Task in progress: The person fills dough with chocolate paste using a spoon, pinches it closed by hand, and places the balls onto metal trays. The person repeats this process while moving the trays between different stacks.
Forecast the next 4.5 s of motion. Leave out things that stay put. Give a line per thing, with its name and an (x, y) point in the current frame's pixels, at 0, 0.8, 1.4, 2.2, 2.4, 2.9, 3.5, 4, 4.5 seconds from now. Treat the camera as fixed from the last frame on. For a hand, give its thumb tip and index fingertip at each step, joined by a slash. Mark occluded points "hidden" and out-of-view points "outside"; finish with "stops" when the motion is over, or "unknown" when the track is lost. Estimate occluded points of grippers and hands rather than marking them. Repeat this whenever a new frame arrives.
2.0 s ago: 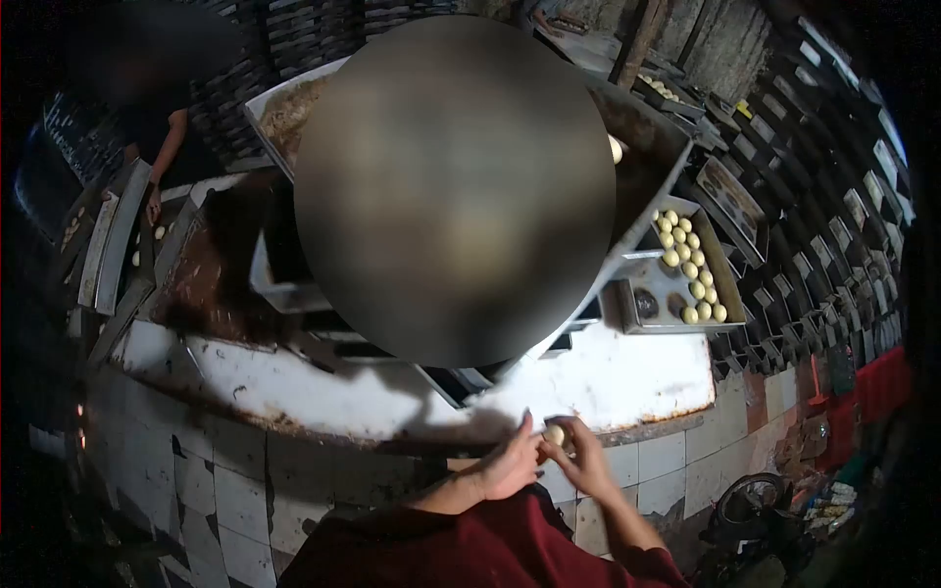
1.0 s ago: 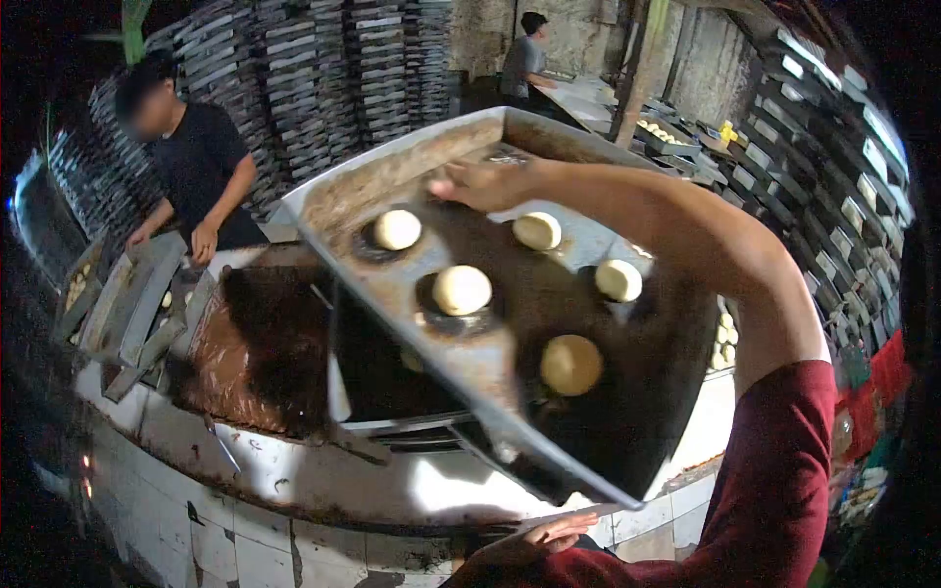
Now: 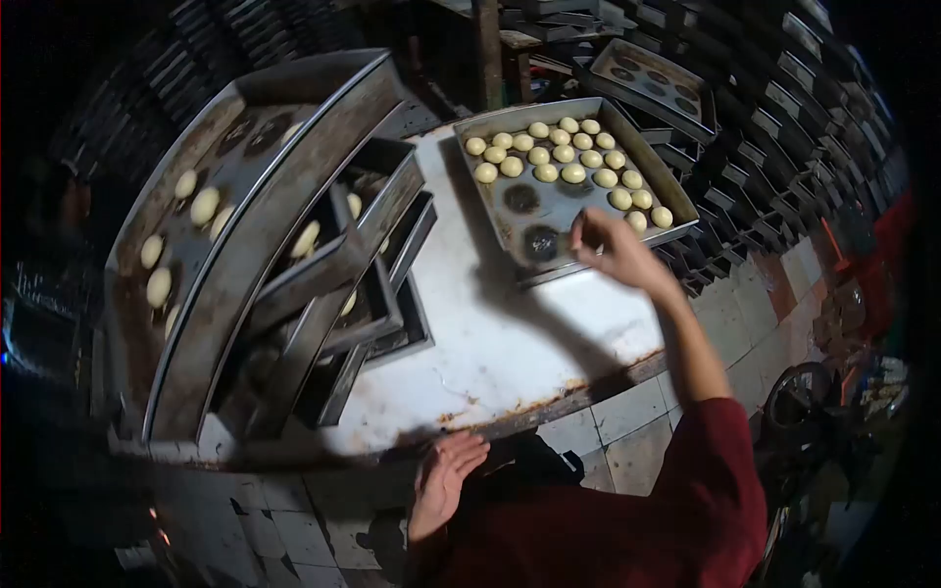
dough ball: hidden (304, 559) (218, 454) (166, 416) (156, 409) (178, 444) (216, 516) (254, 542) (337, 508)
metal spoon: hidden hidden (175, 410) (157, 395) (171, 405) (198, 414) (181, 457) hidden hidden
left hand: (439, 450)/(467, 434) (283, 560)/(289, 541) (222, 459)/(217, 444) (160, 413)/(166, 406) (152, 410)/(153, 401) (170, 452)/(170, 430) (215, 516)/(211, 500) (252, 541)/(249, 528) (338, 509)/(332, 494)
right hand: (574, 254)/(579, 244) (242, 490)/(252, 491) (193, 418)/(184, 407) (161, 400)/(162, 393) (186, 415)/(172, 404) (210, 415)/(205, 406) (226, 523)/(218, 514) (259, 547)/(247, 536) (355, 524)/(354, 513)

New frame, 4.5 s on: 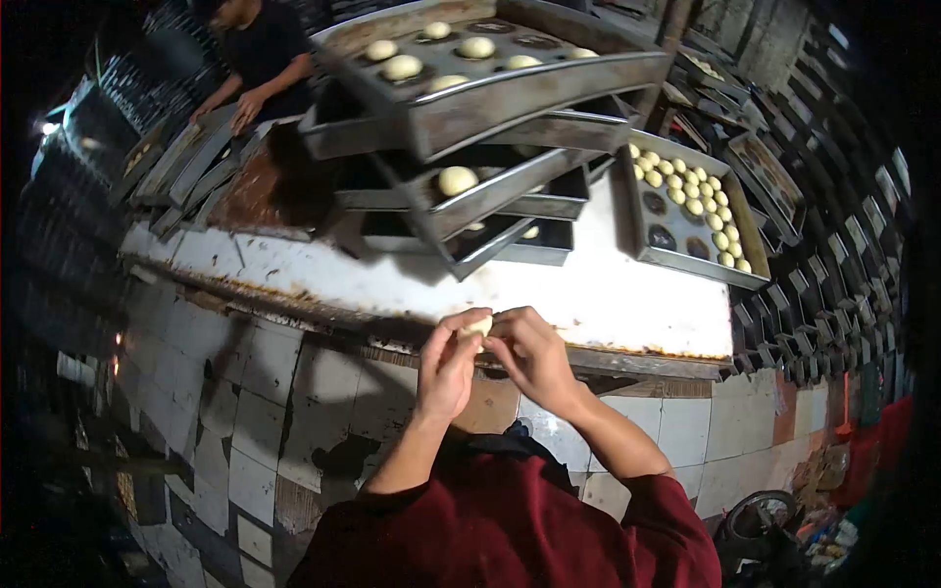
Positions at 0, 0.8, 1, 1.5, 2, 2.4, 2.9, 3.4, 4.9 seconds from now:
dough ball: (476, 326) (538, 301) (528, 288) (557, 282) (561, 297) (558, 298) hidden hidden (532, 34)
left hand: (471, 332)/(475, 313) (537, 284)/(538, 261) (542, 282)/(551, 265) (563, 280)/(567, 262) (566, 280)/(576, 272) (527, 267)/(566, 303) (487, 306)/(515, 318) (508, 310)/(532, 318) (481, 309)/(497, 310)
right hand: (493, 347)/(501, 332) (558, 310)/(561, 290) (550, 293)/(558, 279) (584, 275)/(589, 268) (574, 286)/(585, 282) (541, 294)/(560, 271) outside (502, 14)/(520, 14) (647, 227)/(649, 227)

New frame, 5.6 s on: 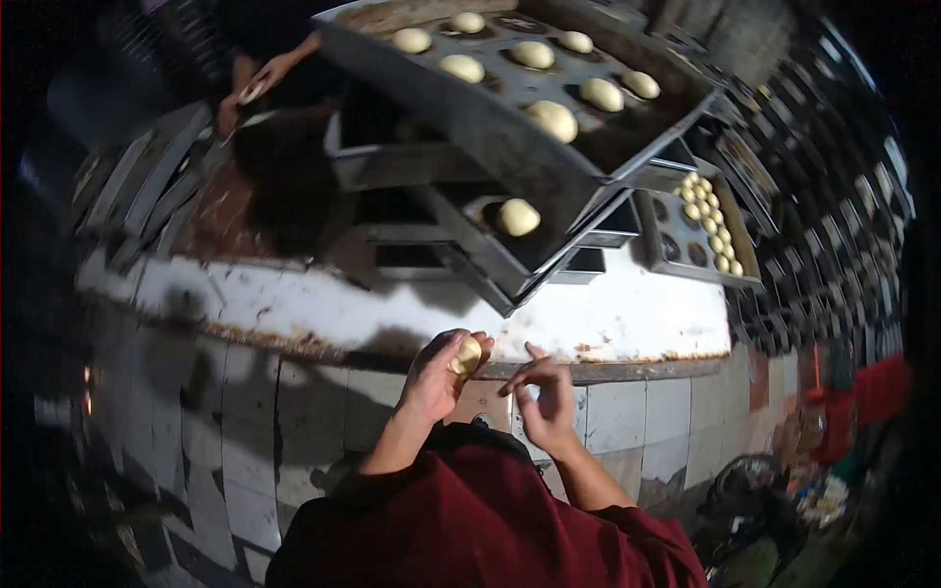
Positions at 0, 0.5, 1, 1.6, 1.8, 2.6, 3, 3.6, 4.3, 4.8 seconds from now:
dough ball: (465, 354) (358, 363) (308, 323) (262, 282) (265, 269) (264, 295) (305, 366) (365, 399) (589, 357) (608, 343)
metal spoon: hidden (335, 257) (335, 257) (325, 210) (279, 212) (320, 268) (309, 264) (309, 264) hidden hidden
left hand: (459, 338)/(476, 335) (301, 360)/(328, 350) (270, 324)/(270, 300) (231, 269)/(242, 265) (222, 255)/(233, 248) (220, 288)/(221, 264) (282, 361)/(286, 339) (347, 427)/(342, 402) (642, 384)/(649, 372) (673, 360)/(678, 344)
right hand: (517, 392)/(523, 376) (357, 304)/(347, 321) (264, 267)/(251, 237) (308, 207)/(316, 199) (243, 204)/(252, 207) (338, 281)/(327, 270) (259, 350)/(269, 355) (375, 454)/(368, 442) (648, 380)/(650, 367) (669, 349)/(668, 337)

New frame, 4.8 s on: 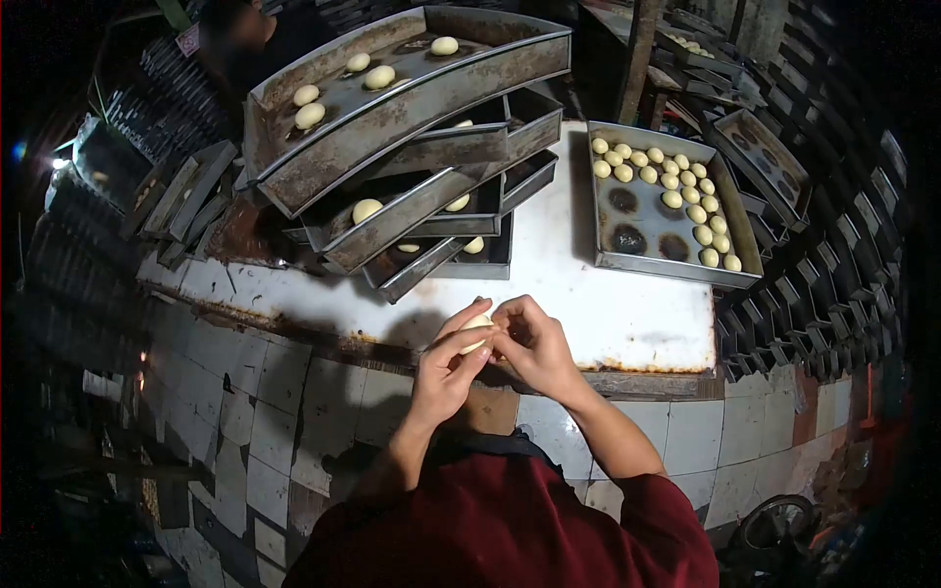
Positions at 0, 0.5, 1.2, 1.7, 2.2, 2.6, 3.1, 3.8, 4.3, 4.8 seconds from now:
dough ball: (475, 332) (449, 333) (422, 131) (413, 40) (413, 40) hidden hidden hidden hidden hidden
metal baking tray: (762, 160) (762, 160) (762, 160) (762, 160) (762, 160) (762, 160) (762, 160) (771, 145) (733, 9) (361, 40)
left hand: (483, 346)/(494, 328) (423, 326)/(433, 307) (373, 348)/(409, 346) (363, 315)/(395, 322) (469, 355)/(495, 366) (761, 335)/(798, 337) (829, 270)/(823, 273) (871, 328)/(875, 316) unknown
right hand: (491, 335)/(494, 321) (443, 322)/(447, 307) outside (385, 14)/(405, 19) outside (749, 449)/(731, 458) (806, 267)/(797, 276) (802, 211)/(797, 210) (830, 142)/(816, 130) (521, 1)/(513, 7)

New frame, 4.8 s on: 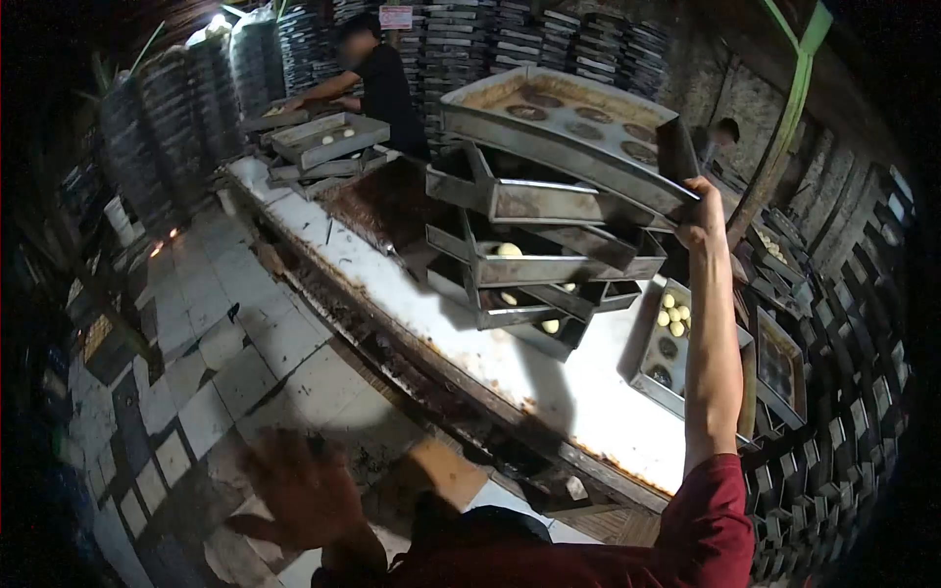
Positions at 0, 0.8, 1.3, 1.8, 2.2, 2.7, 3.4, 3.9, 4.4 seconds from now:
dough ball: hidden hidden (672, 331) (438, 415) (369, 403) (378, 329) (356, 266) (340, 227) (348, 183)
metal spoon: hidden hidden hidden hidden hidden (365, 197) (351, 197) (389, 200) (357, 187)
metal baking tray: (570, 135) (556, 143) (556, 143) (556, 143) (548, 132) (573, 153) stops
left hand: (229, 511)/(243, 453) (575, 273)/(592, 270) (535, 375)/(536, 381) (427, 397)/(446, 398) (365, 396)/(382, 389) (381, 327)/(385, 320) (356, 270)/(362, 265) (335, 226)/(345, 228) (335, 181)/(350, 181)
right hand: (686, 179)/(680, 180) (712, 297)/(716, 308) (670, 324)/(677, 322) (483, 427)/(477, 417) (592, 159)/(604, 146) (400, 289)/(409, 276) (366, 229)/(365, 222) (406, 210)/(410, 211) (373, 211)/(368, 196)

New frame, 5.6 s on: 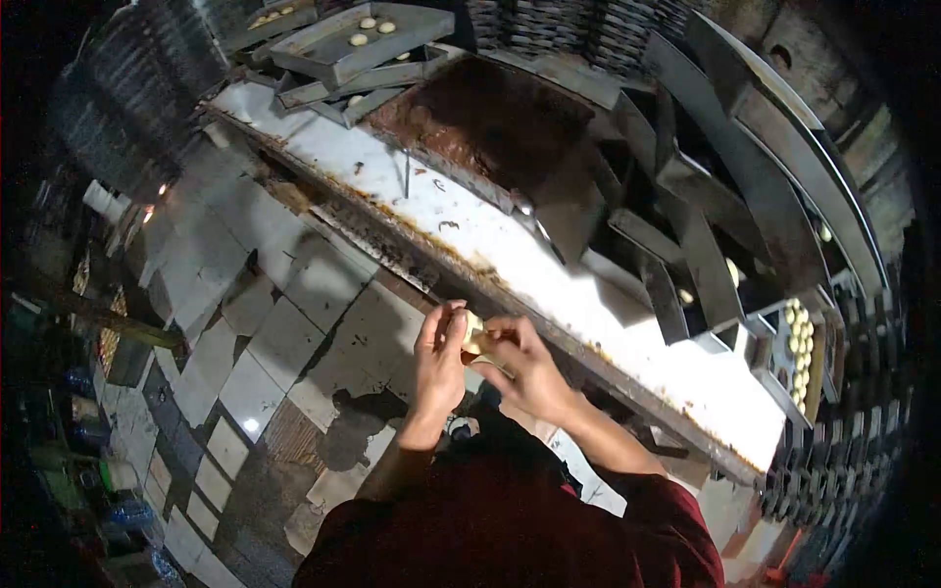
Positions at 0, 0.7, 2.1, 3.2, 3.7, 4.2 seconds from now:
dough ball: (470, 332) (672, 432) hidden (814, 174) stops
dough ball: (799, 346) (799, 346) (799, 346) (799, 346) (713, 367) (581, 386)
left hand: (458, 316)/(461, 303) (650, 423)/(661, 405) (699, 388)/(691, 408) (720, 407)/(713, 412) (706, 417)/(698, 417) (641, 368)/(646, 374)
right hand: (479, 365)/(481, 349) (661, 424)/(668, 417) (796, 400)/(800, 372) unknown

